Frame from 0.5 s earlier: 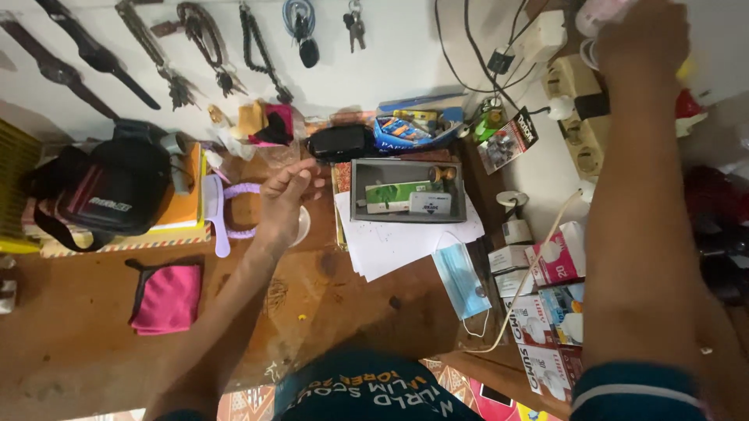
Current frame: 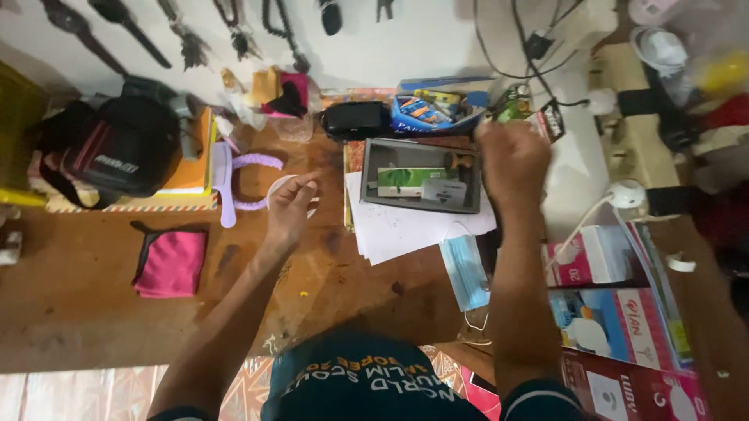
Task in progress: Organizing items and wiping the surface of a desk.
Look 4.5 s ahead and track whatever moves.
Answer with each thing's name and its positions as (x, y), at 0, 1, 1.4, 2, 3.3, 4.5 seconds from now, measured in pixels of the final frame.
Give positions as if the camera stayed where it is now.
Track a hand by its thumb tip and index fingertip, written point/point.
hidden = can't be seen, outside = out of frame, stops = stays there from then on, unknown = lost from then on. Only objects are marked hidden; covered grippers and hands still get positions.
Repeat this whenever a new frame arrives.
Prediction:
gray rectangular box with small items: (420, 175) (415, 177) (412, 174) (358, 202) (285, 279) (285, 279)
stack of white paper sheets: (415, 229) (415, 229) (415, 229) (415, 229) (415, 229) (414, 206)
left hand: (311, 185)/(318, 179) (349, 207)/(349, 199) (365, 190)/(363, 186) (299, 221)/(291, 222) (308, 246)/(309, 237) (349, 199)/(349, 195)
right hand: (486, 127)/(487, 135) (464, 193)/(476, 192) (464, 197)/(468, 189) (421, 222)/(424, 210) (442, 205)/(453, 198) (471, 187)/(474, 185)

